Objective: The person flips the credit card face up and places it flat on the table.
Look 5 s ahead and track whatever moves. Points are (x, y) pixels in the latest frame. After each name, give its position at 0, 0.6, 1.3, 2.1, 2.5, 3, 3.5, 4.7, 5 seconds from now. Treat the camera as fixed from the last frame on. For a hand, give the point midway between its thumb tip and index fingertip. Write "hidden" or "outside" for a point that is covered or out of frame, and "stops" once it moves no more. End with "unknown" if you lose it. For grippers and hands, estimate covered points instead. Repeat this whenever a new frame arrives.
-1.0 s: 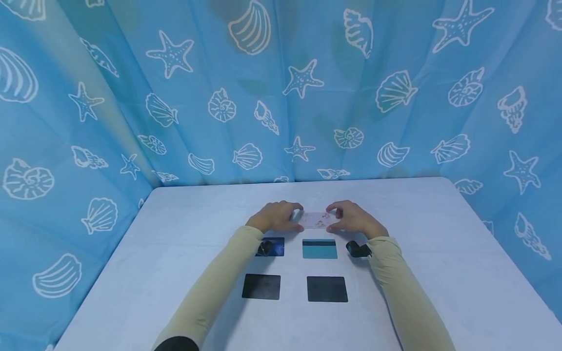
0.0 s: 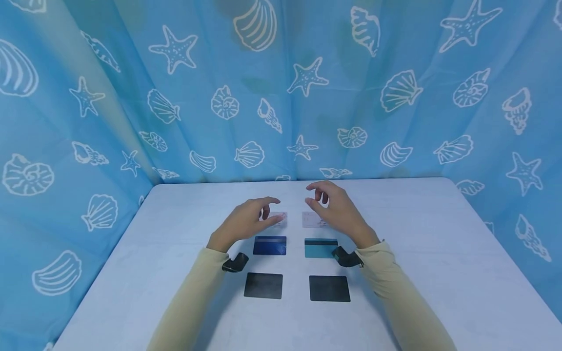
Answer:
left hand: (286, 211) (277, 227) (271, 236) (265, 243) (264, 243) (264, 244) (263, 243) (264, 243) (268, 241)
right hand: (310, 195) (292, 211) (286, 223) (286, 241) stops

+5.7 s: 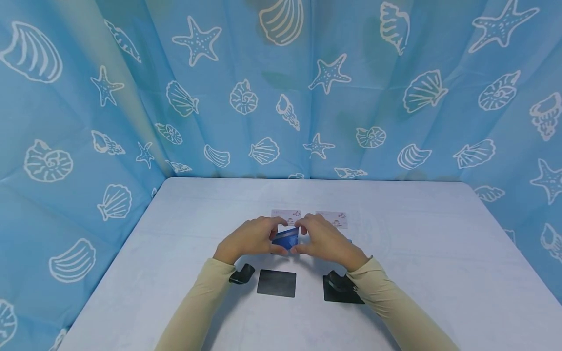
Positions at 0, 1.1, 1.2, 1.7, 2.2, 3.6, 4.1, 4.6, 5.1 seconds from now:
left hand: (292, 237) (297, 238) (296, 237) (295, 237) (294, 235) (293, 231) (287, 228) (280, 227) (276, 232)

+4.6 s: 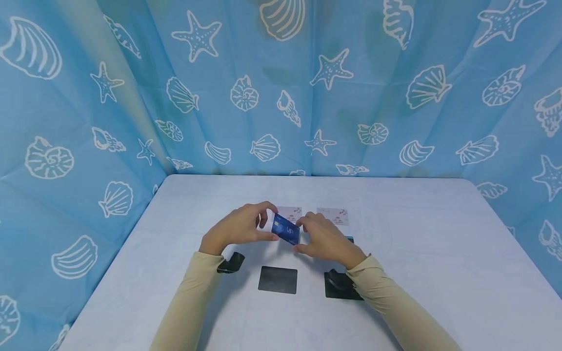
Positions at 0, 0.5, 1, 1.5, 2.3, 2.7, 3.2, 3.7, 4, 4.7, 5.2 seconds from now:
dark blue VIP card: (285, 229) (283, 232) (283, 235) (282, 237) (282, 237) (282, 237) (282, 238) (278, 239) stops
left hand: (282, 224) (277, 229) (276, 234) (276, 236) (276, 238) (276, 239) (276, 239) (277, 237) (278, 226) (293, 210) (317, 217)
right hand: (298, 236) (299, 237) (299, 239) (298, 240) (298, 240) (298, 240) (299, 240) (301, 234) (308, 218) (332, 200) (343, 211)

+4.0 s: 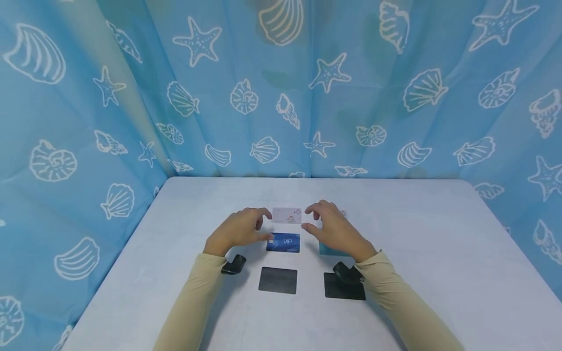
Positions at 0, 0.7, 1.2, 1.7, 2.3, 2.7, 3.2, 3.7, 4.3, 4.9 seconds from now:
teal VIP card: (330, 249) (330, 249) (330, 249) (330, 249) (330, 249) (335, 239) stops
left hand: (277, 227) (293, 211) (316, 218) (324, 228) (328, 239) stops
right hand: (307, 219) (331, 201) (342, 212) (340, 225) (342, 238) (346, 244) (349, 245) stops

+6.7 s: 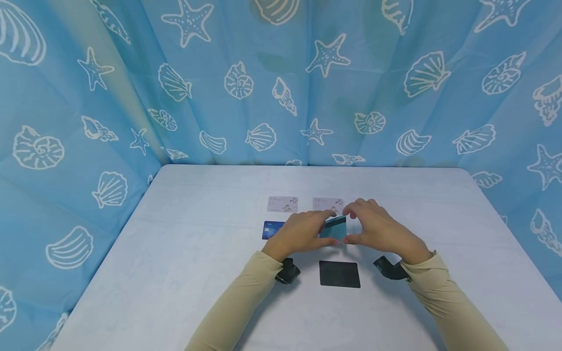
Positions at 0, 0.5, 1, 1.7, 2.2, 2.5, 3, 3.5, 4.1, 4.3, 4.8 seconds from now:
left hand: (339, 227) (340, 228) (339, 228) (339, 226) (340, 225) (340, 226) (342, 225) (337, 221) (332, 214) (329, 215) (326, 217)

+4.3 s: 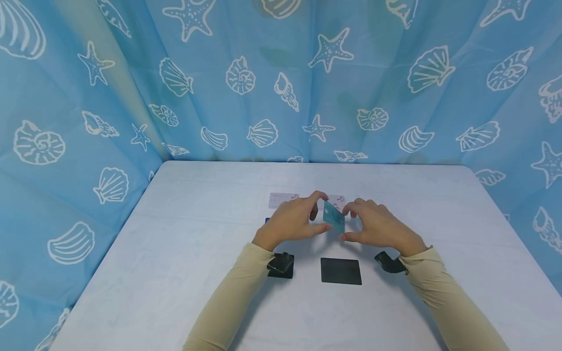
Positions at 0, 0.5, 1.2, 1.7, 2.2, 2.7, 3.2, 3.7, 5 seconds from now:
teal VIP card: (334, 217) (333, 219) (333, 221) (331, 225) (331, 228) stops
left hand: (331, 213) (327, 214) (324, 218) (323, 221) (322, 225) stops

